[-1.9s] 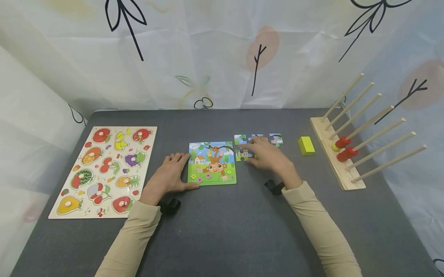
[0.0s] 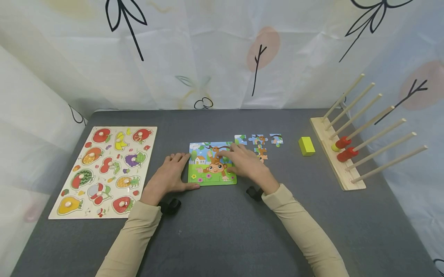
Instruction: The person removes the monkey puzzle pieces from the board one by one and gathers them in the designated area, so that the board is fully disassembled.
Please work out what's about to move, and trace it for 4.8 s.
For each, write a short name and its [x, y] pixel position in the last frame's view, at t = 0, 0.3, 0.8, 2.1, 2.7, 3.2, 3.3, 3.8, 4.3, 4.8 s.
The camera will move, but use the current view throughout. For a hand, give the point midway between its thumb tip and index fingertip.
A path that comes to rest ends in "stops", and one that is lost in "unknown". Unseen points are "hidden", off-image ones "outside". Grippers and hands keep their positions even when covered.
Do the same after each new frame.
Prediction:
blue, green and orange jigsaw edge piece: [225, 162] [225, 161] [225, 162] [278, 155] stops
right hand: [221, 165] [222, 164] [223, 163] [277, 155] [276, 154] [251, 153] [244, 154] [211, 166] [196, 180] [194, 180]

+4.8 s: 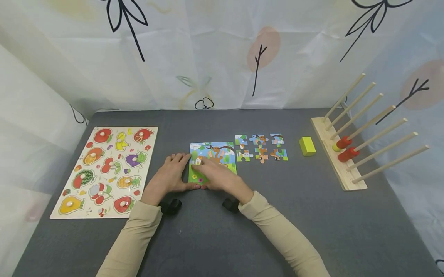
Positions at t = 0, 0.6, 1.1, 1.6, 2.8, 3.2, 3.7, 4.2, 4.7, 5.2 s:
green jigsaw corner piece with yellow and pink flowers: [197, 176] [197, 176] [197, 176] [197, 176] [238, 166] [244, 174] stops
right hand: [195, 180] [194, 180] [193, 179] [194, 178] [232, 167] [242, 174] [242, 175] [236, 174] [224, 177] [215, 175]

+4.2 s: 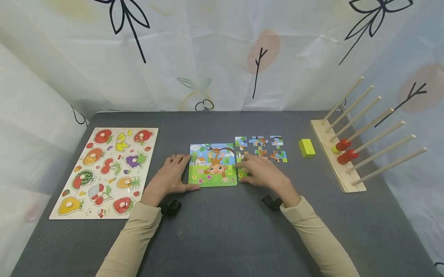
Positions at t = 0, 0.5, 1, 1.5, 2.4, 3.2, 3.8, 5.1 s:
green jigsaw edge piece with monkey chin: [213, 178] [213, 178] [213, 178] [213, 178] [211, 178] [211, 179] [212, 178] [261, 173]
right hand: [236, 176] [224, 178] [215, 176] [209, 181] [207, 182] [209, 181] [209, 180] [259, 174]

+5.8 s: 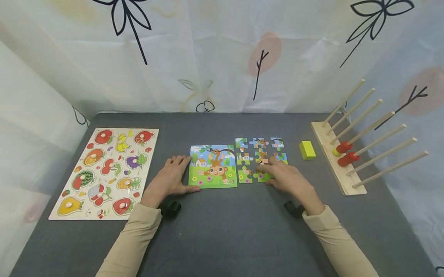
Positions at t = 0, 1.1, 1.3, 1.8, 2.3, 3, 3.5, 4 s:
green jigsaw corner piece with small flowers: [228, 179] [228, 179] [227, 179] [227, 179] [226, 178] [227, 178] [227, 178] [249, 173]
right hand: [261, 178] [227, 179] [221, 182] [220, 183] [222, 181] [223, 181] [224, 180] [243, 177]

